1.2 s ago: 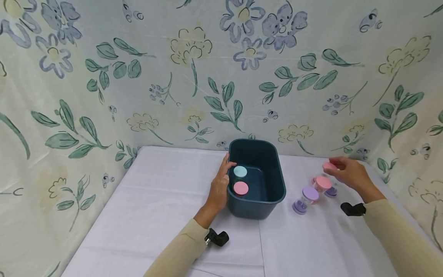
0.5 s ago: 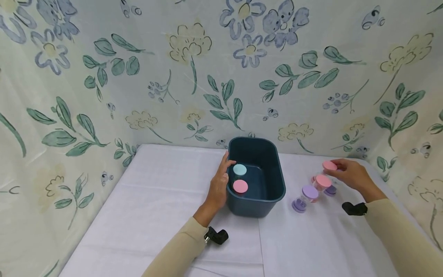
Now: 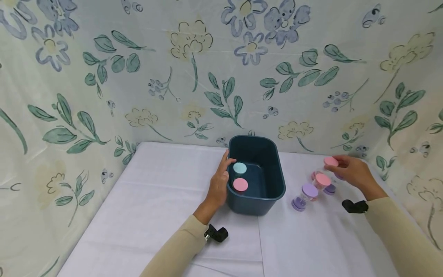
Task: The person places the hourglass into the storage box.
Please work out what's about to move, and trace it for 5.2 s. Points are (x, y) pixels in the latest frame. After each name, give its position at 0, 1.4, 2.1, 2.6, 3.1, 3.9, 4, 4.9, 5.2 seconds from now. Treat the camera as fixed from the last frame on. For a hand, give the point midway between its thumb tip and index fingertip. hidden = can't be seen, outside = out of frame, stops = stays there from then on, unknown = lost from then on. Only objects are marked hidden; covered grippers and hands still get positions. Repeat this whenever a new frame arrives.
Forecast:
pink hourglass: (325, 168) (319, 154) (311, 150) (305, 149) (297, 144) (281, 145) (279, 145) (266, 146) (263, 149)
right hand: (333, 164) (330, 147) (322, 141) (316, 140) (307, 135) (287, 134) (286, 134) (271, 138) (268, 142)

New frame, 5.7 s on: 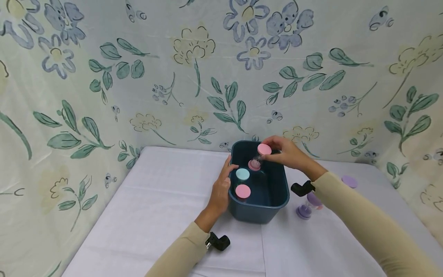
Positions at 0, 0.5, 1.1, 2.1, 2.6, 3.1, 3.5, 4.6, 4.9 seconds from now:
pink hourglass: (260, 157) (253, 159) (250, 160) (247, 165) stops
right hand: (266, 151) (259, 154) (256, 156) (250, 163) (250, 162) (250, 162) (250, 162) (250, 161) (252, 158)

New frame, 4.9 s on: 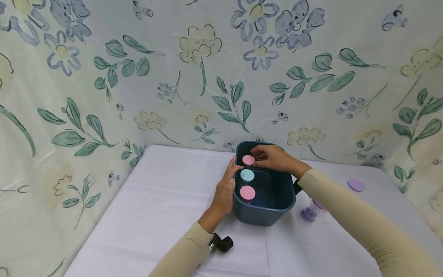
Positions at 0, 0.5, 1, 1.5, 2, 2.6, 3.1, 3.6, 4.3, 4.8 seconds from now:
right hand: (256, 159) (270, 157) (283, 162) (298, 168) (312, 175) (323, 185) (329, 188) (326, 193) (324, 198) (325, 200)

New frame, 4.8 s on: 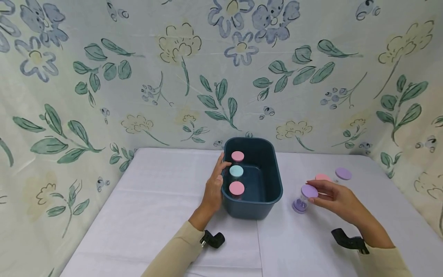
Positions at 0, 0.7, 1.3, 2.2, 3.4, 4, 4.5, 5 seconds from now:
purple hourglass: (305, 199) (304, 200) (302, 199) (303, 194) (299, 190) (299, 189) (298, 186) (292, 183)
right hand: (312, 192) (311, 194) (309, 193) (309, 186) (308, 181) (309, 181) (309, 177) (301, 174)

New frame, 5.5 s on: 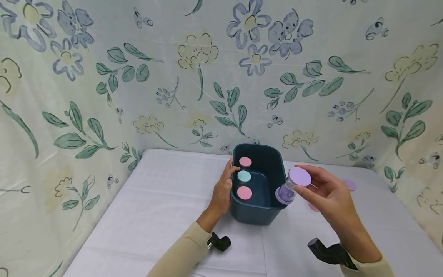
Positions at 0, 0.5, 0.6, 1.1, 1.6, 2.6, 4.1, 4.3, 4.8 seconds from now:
purple hourglass: (292, 185) (283, 186) (283, 186) (279, 189) (280, 192) (277, 193) (266, 199) stops
right hand: (301, 178) (291, 179) (289, 179) (285, 181) (285, 184) (281, 186) (270, 194) stops

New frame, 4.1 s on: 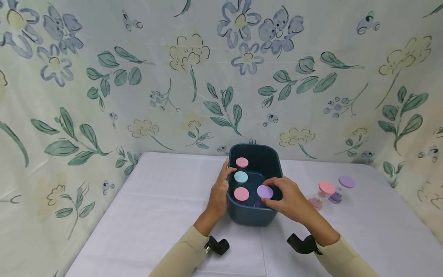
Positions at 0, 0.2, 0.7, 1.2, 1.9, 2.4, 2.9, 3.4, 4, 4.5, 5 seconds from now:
right hand: (266, 194) (266, 195) (264, 193) (264, 195) (264, 195) (263, 192) (265, 187) (279, 178) (294, 174) (309, 171) (326, 172)

